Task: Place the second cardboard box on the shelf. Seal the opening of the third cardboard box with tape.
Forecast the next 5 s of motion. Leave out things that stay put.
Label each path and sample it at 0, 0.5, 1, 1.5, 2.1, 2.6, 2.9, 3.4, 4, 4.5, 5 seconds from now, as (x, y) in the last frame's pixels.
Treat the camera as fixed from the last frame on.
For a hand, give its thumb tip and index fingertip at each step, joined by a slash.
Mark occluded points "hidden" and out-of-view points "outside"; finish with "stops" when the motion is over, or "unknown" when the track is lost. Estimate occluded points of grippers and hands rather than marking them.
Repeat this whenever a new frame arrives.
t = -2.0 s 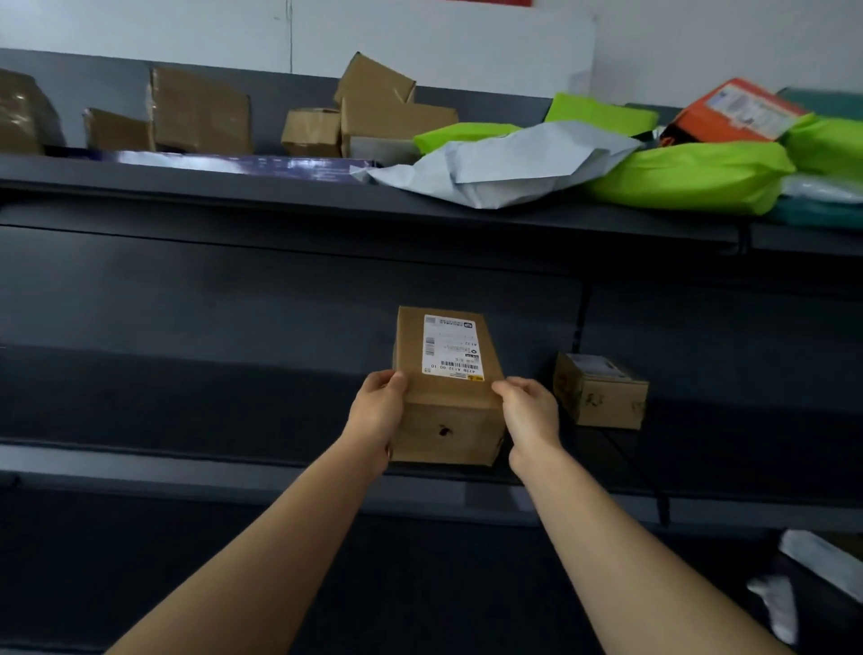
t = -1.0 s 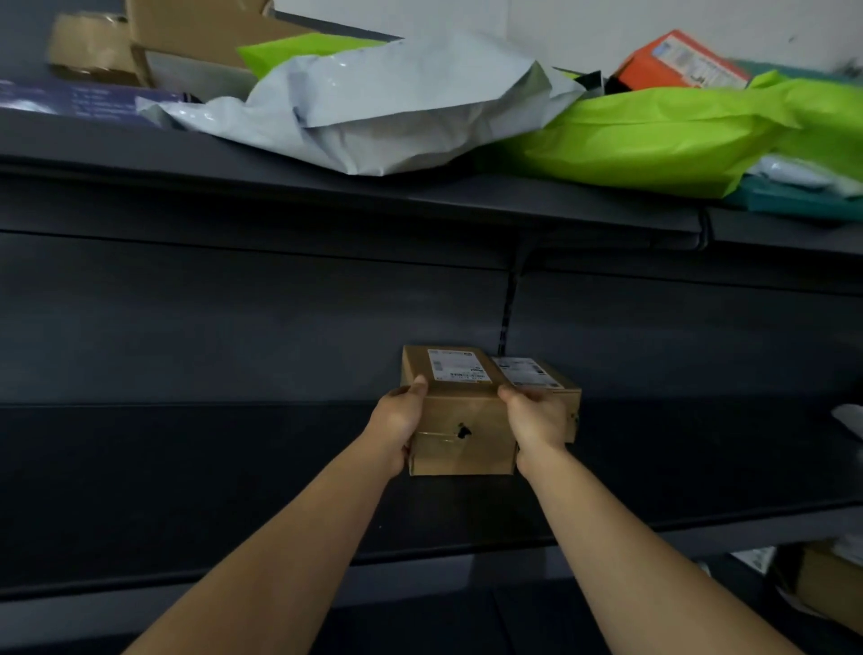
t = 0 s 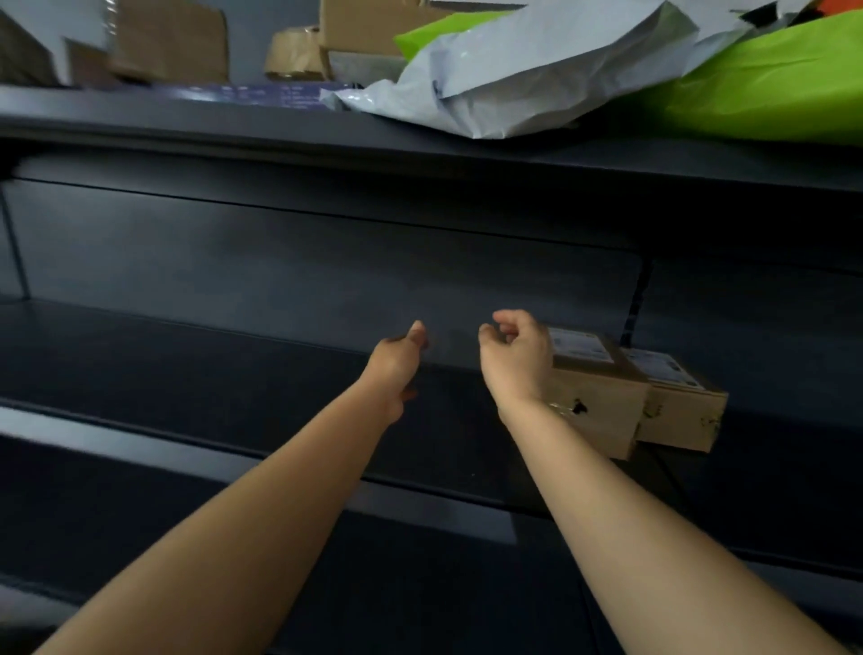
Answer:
left hand: (419, 322)/(430, 343) (216, 341)/(242, 364) outside outside unknown
right hand: (487, 321)/(493, 311) (304, 352)/(307, 345) (27, 399)/(34, 393) outside outside outside outside outside unknown

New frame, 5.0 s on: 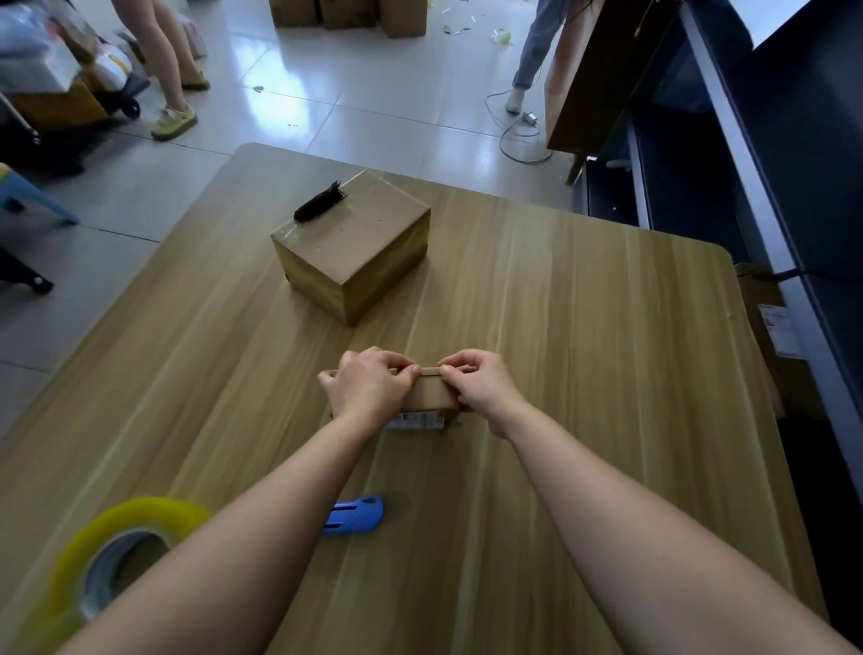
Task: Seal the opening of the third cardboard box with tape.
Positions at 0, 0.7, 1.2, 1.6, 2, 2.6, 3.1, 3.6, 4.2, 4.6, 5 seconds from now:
small narrow cardboard box: (415, 398) (413, 403) (380, 411) (380, 411) (367, 421) (401, 419) stops
left hand: (414, 354)/(411, 362) (424, 358)/(413, 369) (318, 335)/(327, 340) (181, 397)/(186, 406) (329, 369)/(331, 359) (415, 367)/(408, 372) (412, 371)/(410, 376) (419, 371)/(407, 374) (410, 372)/(410, 379) (408, 374)/(411, 378) (415, 372)/(411, 380)
right hand: (437, 367)/(437, 369) (427, 374)/(436, 375) (384, 326)/(385, 323) (230, 384)/(236, 379) (402, 348)/(411, 337) (431, 385)/(433, 383) (422, 378)/(430, 383) (416, 381)/(431, 384) (412, 384)/(429, 386) (440, 387)/(435, 380) (426, 400)/(431, 385)

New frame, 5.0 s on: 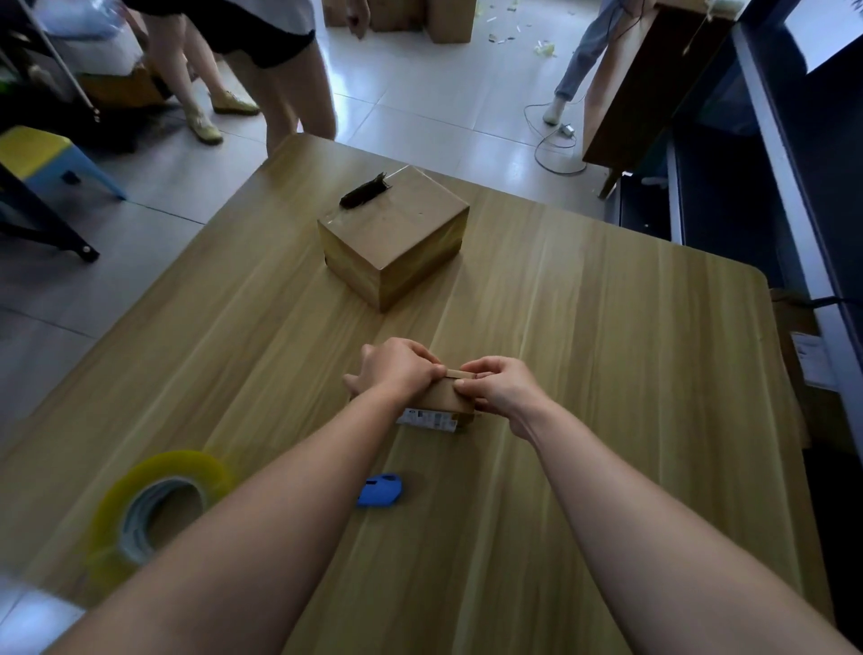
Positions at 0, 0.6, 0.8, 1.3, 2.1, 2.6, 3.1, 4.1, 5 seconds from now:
small narrow cardboard box: (431, 401) (430, 403) (433, 402) (432, 405) (413, 397) stops
yellow packing tape roll: (160, 516) (160, 516) (160, 516) (160, 516) (160, 516) (160, 516) (160, 516) (139, 489) (243, 380)
left hand: (444, 358)/(439, 366) (445, 363)/(439, 371) (447, 362)/(440, 370) (445, 363)/(442, 369) (429, 348)/(438, 352) (317, 337)/(324, 344) (112, 451)/(135, 442) (82, 501)/(96, 471) (258, 363)/(227, 294)
right hand: (452, 387)/(458, 373) (451, 372)/(450, 374) (455, 369)/(452, 371) (458, 374)/(455, 374) (471, 355)/(463, 354) (351, 337)/(348, 332) (168, 498)/(172, 477) (171, 529)/(154, 478) (232, 322)/(245, 342)

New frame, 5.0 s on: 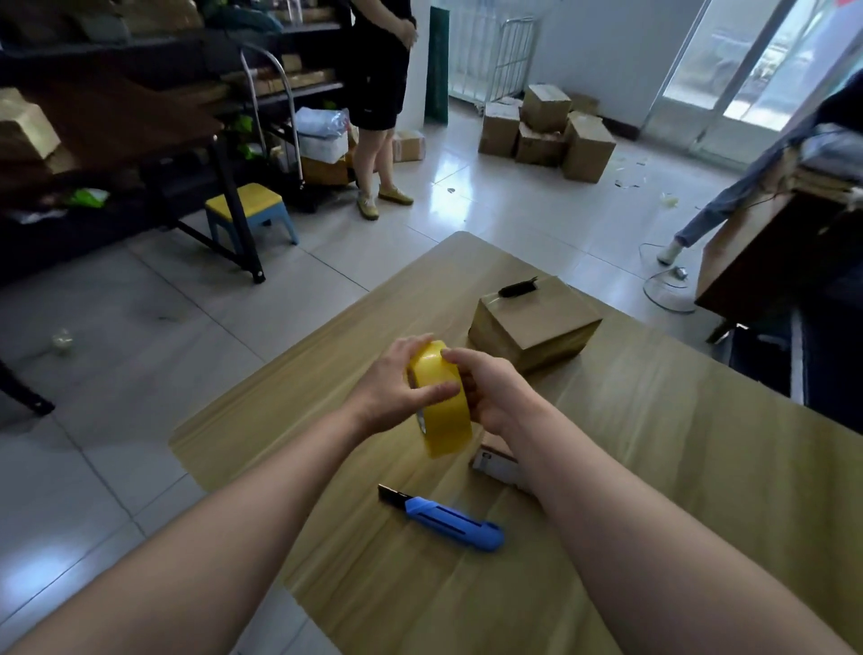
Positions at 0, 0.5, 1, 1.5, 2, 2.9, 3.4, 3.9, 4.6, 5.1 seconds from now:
small narrow cardboard box: (499, 462) (499, 462) (499, 462) (499, 462) (499, 462) (499, 462) (499, 462) (499, 462) (539, 465) (538, 469)
yellow packing tape roll: (440, 397) (457, 380) (479, 382) (501, 380) (533, 374) (645, 455) (674, 483) (655, 501) (641, 506) (639, 508)
left hand: (464, 387)/(437, 335) (444, 323)/(434, 363) (451, 298)/(454, 313) (503, 362)/(503, 342) (519, 324)/(519, 329) (593, 353)/(585, 366) (566, 381)/(563, 393) (532, 409)/(524, 421) (525, 415)/(511, 423) (525, 417)/(512, 422)
right hand: (440, 355)/(436, 372) (464, 334)/(458, 347) (482, 328)/(473, 358) (537, 316)/(503, 358) (538, 319)/(522, 350) (622, 378)/(646, 403) (652, 413)/(668, 446) (612, 440)/(654, 468) (597, 445)/(642, 475) (595, 446)/(640, 474)

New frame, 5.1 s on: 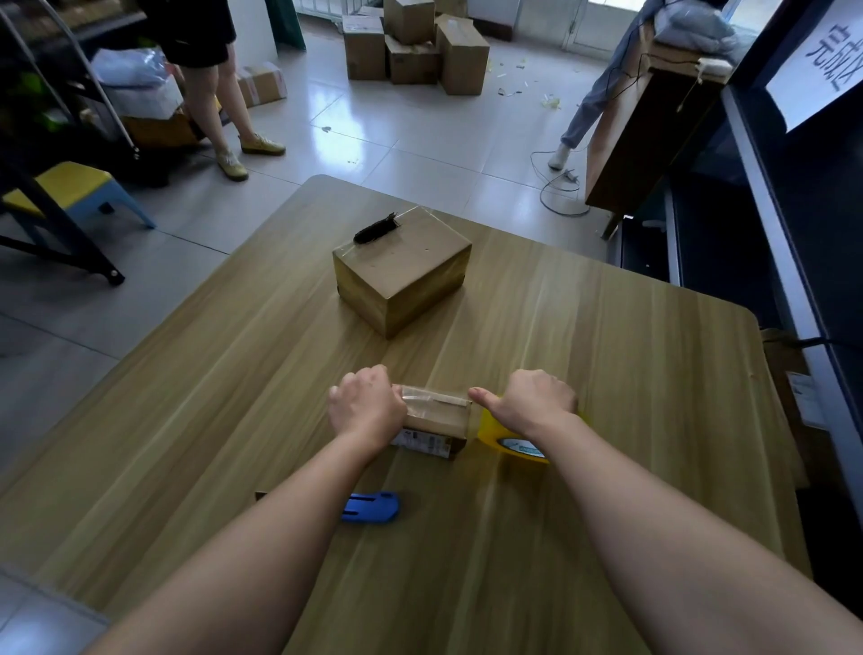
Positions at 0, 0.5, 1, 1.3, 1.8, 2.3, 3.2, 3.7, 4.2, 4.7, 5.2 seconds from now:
small narrow cardboard box: (426, 421) (424, 422) (424, 422) (423, 423) (426, 422) (411, 416) (407, 401) (376, 360) (371, 354) stops
yellow packing tape roll: (520, 435) (518, 441) (520, 445) (521, 447) (521, 448) (522, 450) (515, 455) (461, 448) (446, 469) (430, 455) (414, 453)
left hand: (397, 374)/(387, 383) (397, 376)/(388, 383) (397, 376)/(388, 383) (397, 377)/(388, 384) (399, 375)/(388, 380) (403, 386)/(355, 378) (458, 441)/(468, 382) (406, 408)/(420, 368) (384, 402)/(404, 361) (378, 390)/(358, 390) (406, 403)/(395, 422)
right hand: (473, 384)/(521, 399) (473, 393)/(516, 403) (473, 392)/(517, 411) (473, 393)/(515, 407) (476, 393)/(519, 412) (475, 395)/(517, 415) (491, 388)/(509, 406) (438, 391)/(458, 400) (416, 389)/(445, 407) (406, 382)/(424, 407) (402, 378)/(413, 409)

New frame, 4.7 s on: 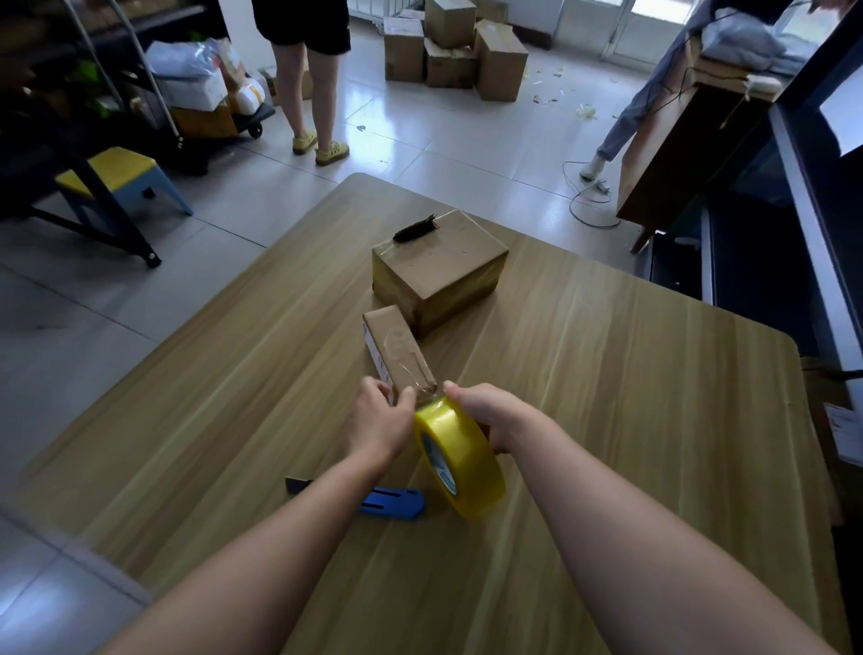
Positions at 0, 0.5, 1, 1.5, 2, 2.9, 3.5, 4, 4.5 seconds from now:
small narrow cardboard box: (398, 354) (396, 349) (388, 349) (382, 363) (386, 362) (380, 345) (379, 346) (391, 363) (382, 370)
yellow packing tape roll: (458, 456) (443, 453) (333, 444) (317, 455) (317, 455) (321, 462) (323, 472) (321, 475) (323, 487)
blue utility knife: (379, 501) (379, 501) (379, 501) (335, 520) (407, 461) (373, 359) (372, 357) (381, 384) (388, 405)
left hand: (412, 388)/(391, 387) (439, 402)/(425, 421) (355, 383)/(343, 395) (340, 391)/(344, 390) (342, 391)/(338, 389) (353, 399)/(355, 399) (359, 407)/(349, 405) (356, 409)/(350, 409) (357, 422)/(354, 423)
right hand: (440, 382)/(453, 409) (436, 378)/(444, 410) (399, 458)/(396, 457) (375, 517)/(376, 489) (434, 459)/(440, 445) (360, 385)/(379, 342) (355, 357)/(376, 340) (381, 368)/(408, 395) (386, 390)/(416, 420)

